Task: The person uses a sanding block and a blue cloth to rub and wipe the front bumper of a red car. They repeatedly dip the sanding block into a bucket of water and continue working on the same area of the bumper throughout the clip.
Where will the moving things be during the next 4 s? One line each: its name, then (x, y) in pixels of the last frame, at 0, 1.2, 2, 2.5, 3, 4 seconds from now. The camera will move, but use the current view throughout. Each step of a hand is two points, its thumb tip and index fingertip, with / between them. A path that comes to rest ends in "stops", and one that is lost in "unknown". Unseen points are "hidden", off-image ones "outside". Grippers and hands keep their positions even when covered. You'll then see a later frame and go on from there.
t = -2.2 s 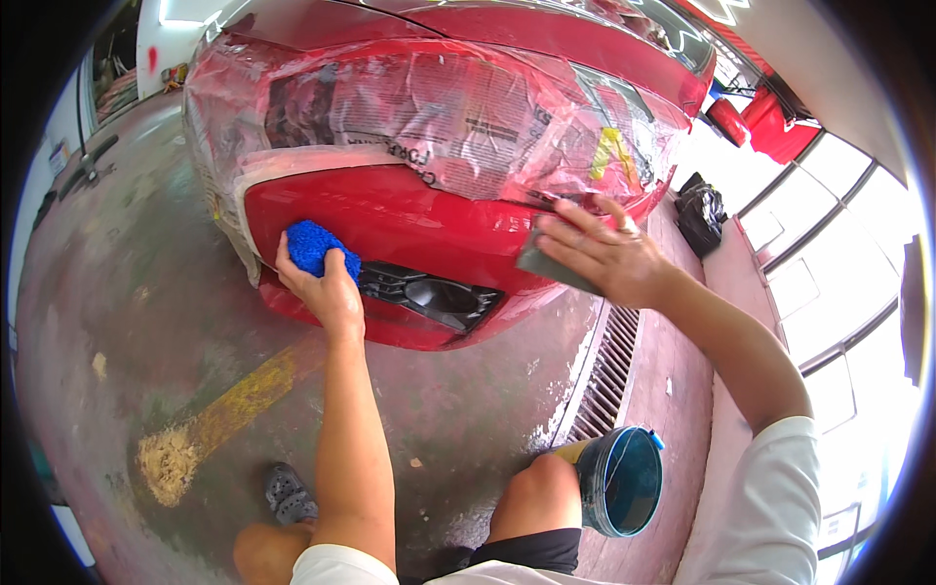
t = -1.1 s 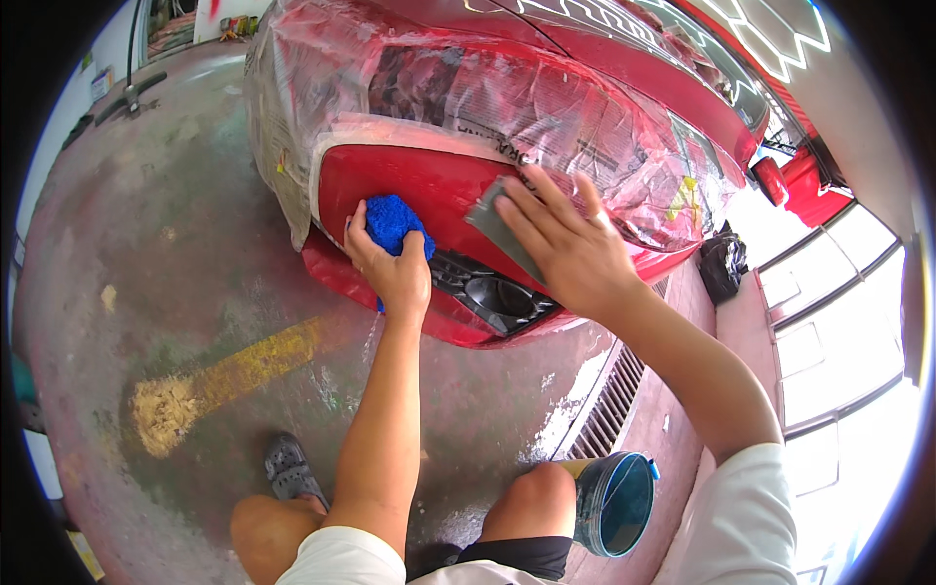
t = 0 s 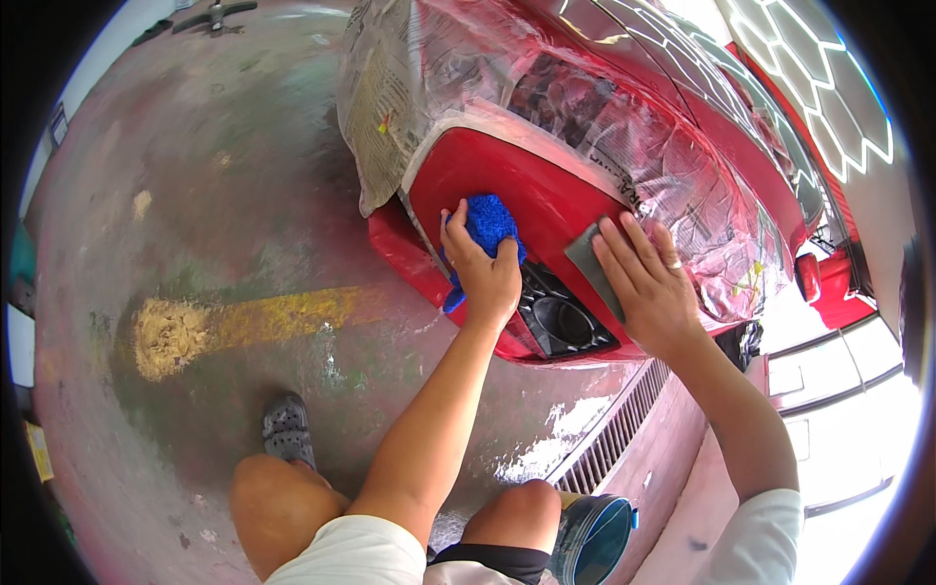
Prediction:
blue microfiber cloth: (490, 227) (464, 228) (467, 220) stops
gray sandpaper sanding block: (594, 263) (570, 282) (624, 314) (583, 269) (568, 239) (503, 175)
left hand: (503, 238)/(460, 202) (474, 228)/(436, 204) (483, 227)/(442, 202) (481, 228)/(441, 203) stops
right hand: (612, 279)/(593, 228) (588, 293)/(571, 246) (627, 348)/(611, 314) (576, 309)/(562, 270) (570, 283)/(546, 240) (519, 223)/(487, 182)

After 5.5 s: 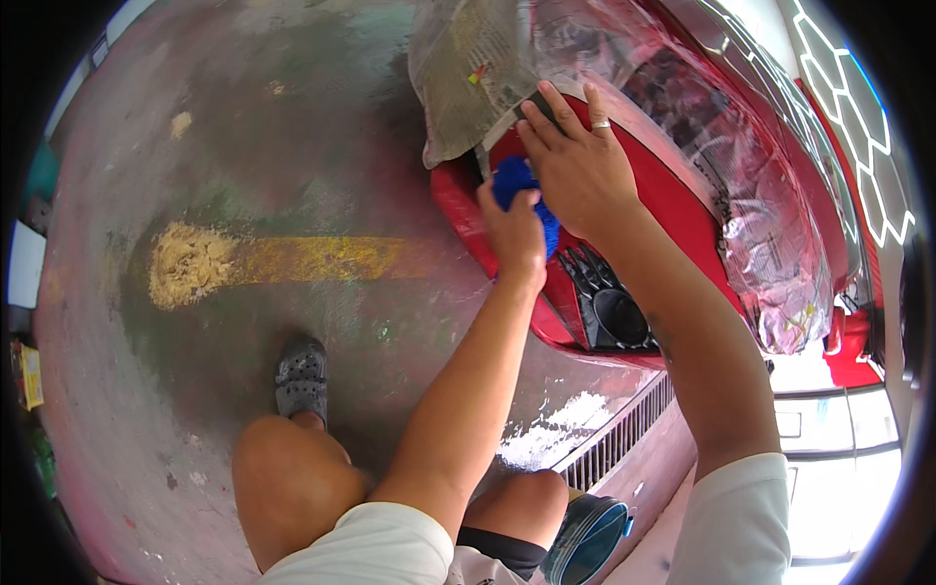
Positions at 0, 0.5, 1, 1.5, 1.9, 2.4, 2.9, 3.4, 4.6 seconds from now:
blue microfiber cloth: (521, 190) (547, 341) (593, 407) (712, 302) (673, 241) (673, 264) stops
gray sandpaper sanding block: (538, 111) (563, 254) (570, 357) (464, 208) (559, 167) (580, 228) (540, 133) (601, 212) (532, 245)
left hand: (529, 192)/(502, 174) (571, 324)/(558, 304) (578, 375)/(569, 377) (479, 221)/(468, 229) (587, 181)/(544, 144) (615, 223)/(550, 187) (582, 145)/(515, 115) (639, 246)/(591, 188) (563, 251)/(508, 209)
right hand: (546, 162)/(525, 121) (572, 365)/(520, 332) (640, 408)/(602, 367) (703, 300)/(711, 246) (660, 254)/(687, 231) (653, 278)/(686, 261) (655, 278)/(688, 258) (654, 276)/(693, 258) (654, 272)/(694, 253)

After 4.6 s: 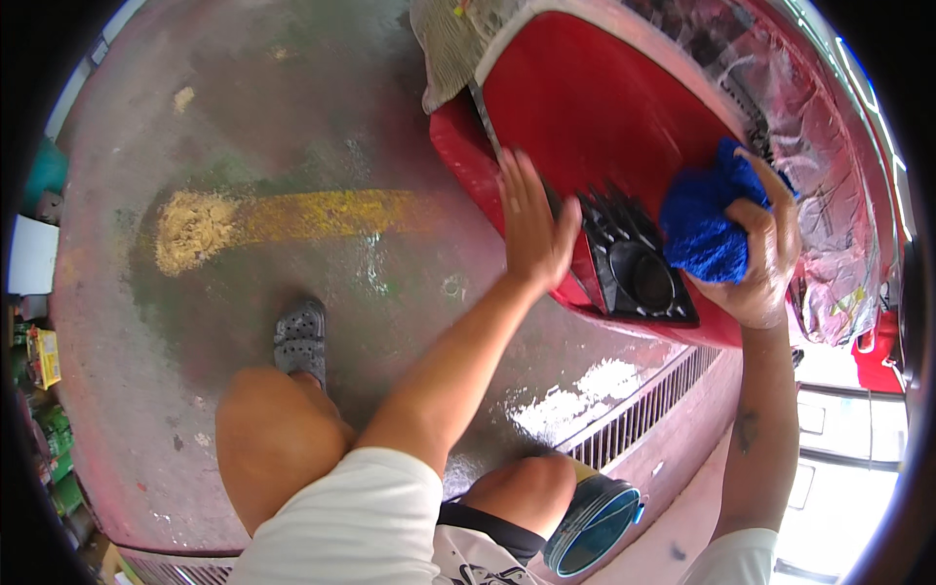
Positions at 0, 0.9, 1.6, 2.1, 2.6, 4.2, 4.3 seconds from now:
gray sandpaper sanding block: (544, 195) (536, 145) (554, 133) (541, 97) (526, 62) hidden hidden
left hand: (580, 202)/(517, 155) (588, 213)/(553, 134) (612, 197)/(559, 122) (598, 125)/(530, 91) (589, 86)/(521, 61) (562, 81)/(501, 65) (569, 83)/(507, 66)

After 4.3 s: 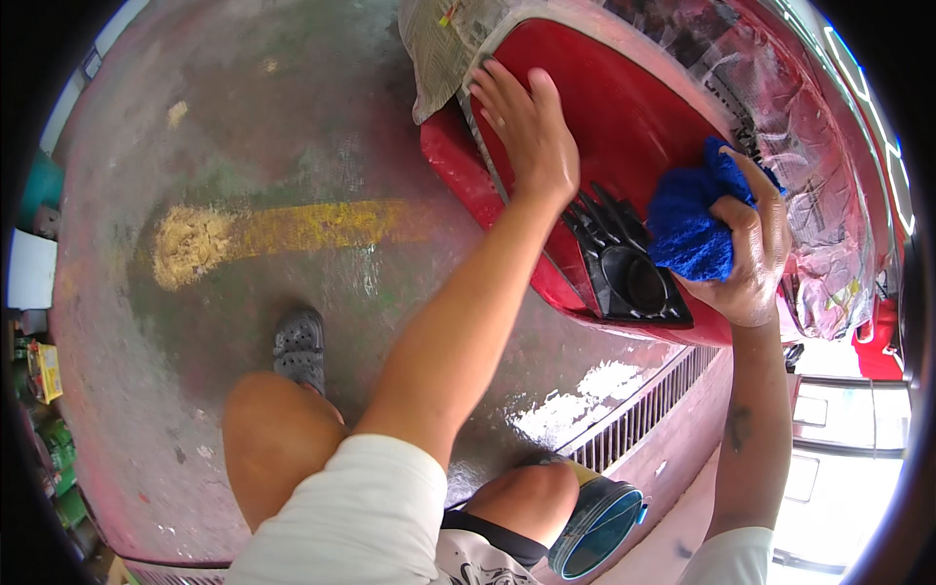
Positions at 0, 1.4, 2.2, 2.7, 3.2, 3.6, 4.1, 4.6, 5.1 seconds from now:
blue microfiber cloth: (699, 218) (606, 383) (629, 516) (556, 486) (587, 521) (683, 507) (627, 420) (855, 360) (783, 330)
gray sandpaper sanding block: hidden (504, 252) hidden hidden (614, 515) (698, 516) (642, 440) (641, 464) (676, 317)
left hand: (555, 91)/(494, 76) (493, 236)/(513, 241) (674, 489)/(683, 453) (509, 393)/(509, 365) (562, 405)/(553, 387) (670, 464)/(652, 466) (663, 400)/(647, 424) (853, 378)/(866, 369) (765, 318)/(783, 350)
right hand: (675, 230)/(719, 204) (579, 391)/(627, 384) (622, 525)/(645, 512) (551, 500)/(569, 484) (599, 521)/(602, 511) (677, 510)/(696, 502) (625, 448)/(633, 440) (648, 467)/(645, 469) (659, 303)/(675, 321)

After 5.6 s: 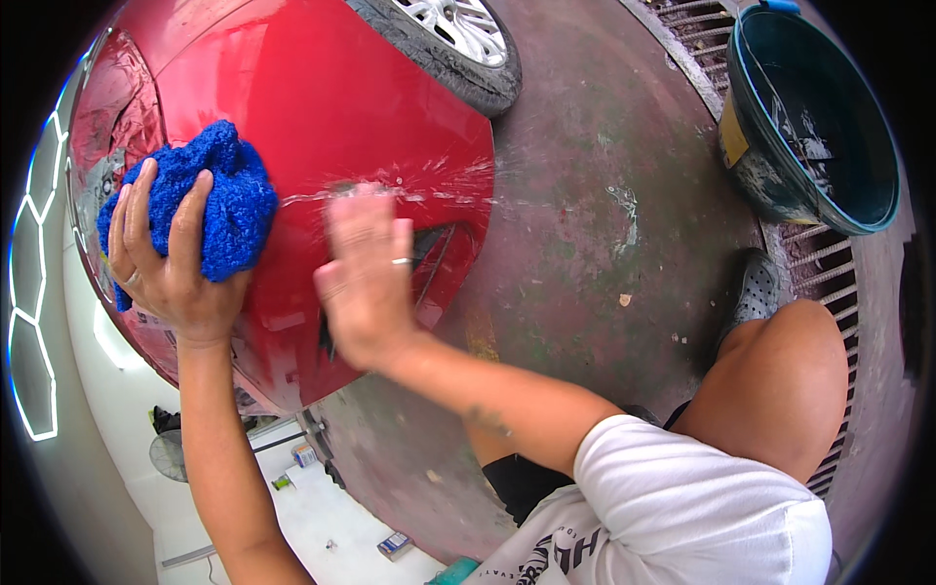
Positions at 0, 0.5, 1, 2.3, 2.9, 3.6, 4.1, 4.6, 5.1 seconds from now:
gray sandpaper sanding block: (348, 196) (377, 181) (448, 194) (479, 168) (469, 143) (456, 113) (413, 134) (387, 70) (317, 55)
left hand: (239, 205)/(209, 167) (233, 208)/(208, 167) (238, 207)/(207, 171) (233, 212)/(199, 176) (236, 215)/(190, 185) (228, 223)/(192, 191) (232, 222)/(197, 192) (235, 204)/(210, 193) (221, 204)/(212, 214)
right hand: (336, 261)/(361, 199) (370, 227)/(405, 176) (416, 229)/(444, 192) (471, 184)/(484, 153) (565, 148)/(568, 141) (450, 140)/(467, 113) (398, 177)/(420, 129) (366, 154)/(383, 93) (322, 119)/(319, 71)

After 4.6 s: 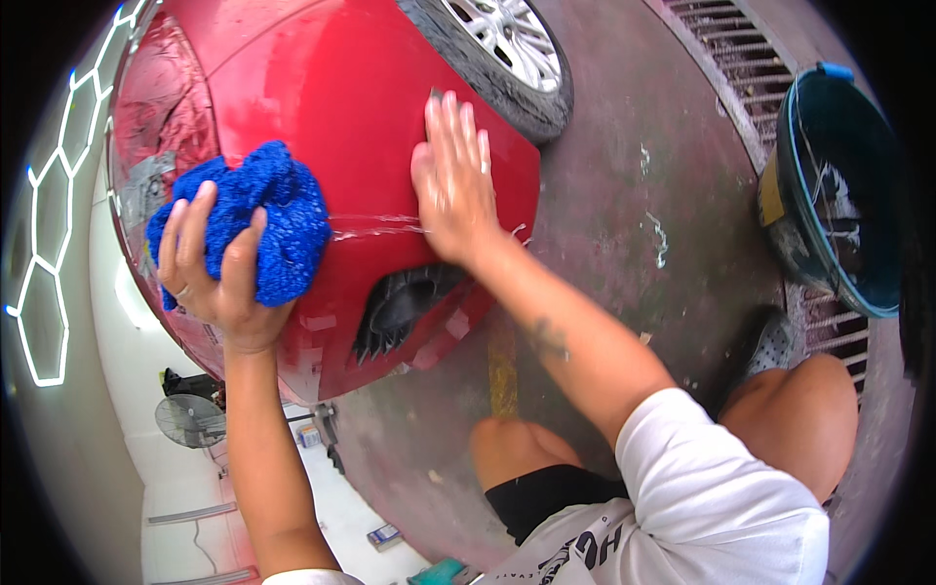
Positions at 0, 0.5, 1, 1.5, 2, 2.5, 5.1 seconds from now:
blue microfiber cloth: (256, 227) (255, 228) (174, 178) (152, 113) (156, 112) (161, 94) hidden
gray sandpaper sanding block: (439, 99) (371, 77) (330, 113) (306, 216) (282, 153) (485, 3) hidden
left hand: (282, 223)/(260, 213) (269, 223)/(260, 232) (186, 174)/(165, 170) (163, 110)/(130, 107) (166, 117)/(131, 102) (177, 93)/(141, 88) unknown
right hand: (412, 182)/(433, 122) (373, 145)/(372, 94) (330, 210)/(325, 139) (307, 295)/(278, 225) (295, 234)/(262, 171) (499, 13)/outside unknown

